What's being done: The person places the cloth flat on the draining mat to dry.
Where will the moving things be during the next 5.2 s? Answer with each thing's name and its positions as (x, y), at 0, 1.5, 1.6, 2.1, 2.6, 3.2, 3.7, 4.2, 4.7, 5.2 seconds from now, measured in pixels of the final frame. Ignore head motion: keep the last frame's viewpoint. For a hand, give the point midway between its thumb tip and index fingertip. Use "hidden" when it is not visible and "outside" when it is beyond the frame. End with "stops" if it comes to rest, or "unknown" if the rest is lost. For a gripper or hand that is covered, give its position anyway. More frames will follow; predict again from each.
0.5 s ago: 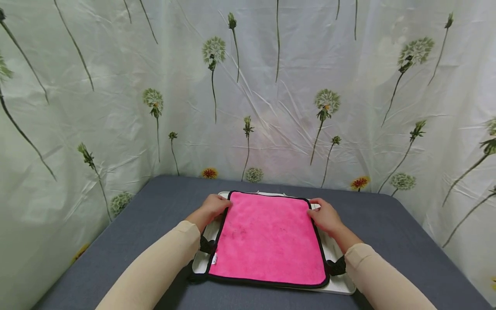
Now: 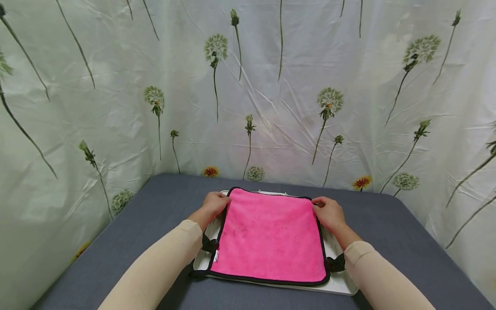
left hand: (228, 202) (264, 208) (266, 213) (242, 216) (245, 217) (246, 206) (252, 228) unknown
right hand: (312, 206) (272, 218) (269, 224) (293, 241) (299, 256) (293, 299) (288, 285) (264, 244) (273, 226) (295, 216)

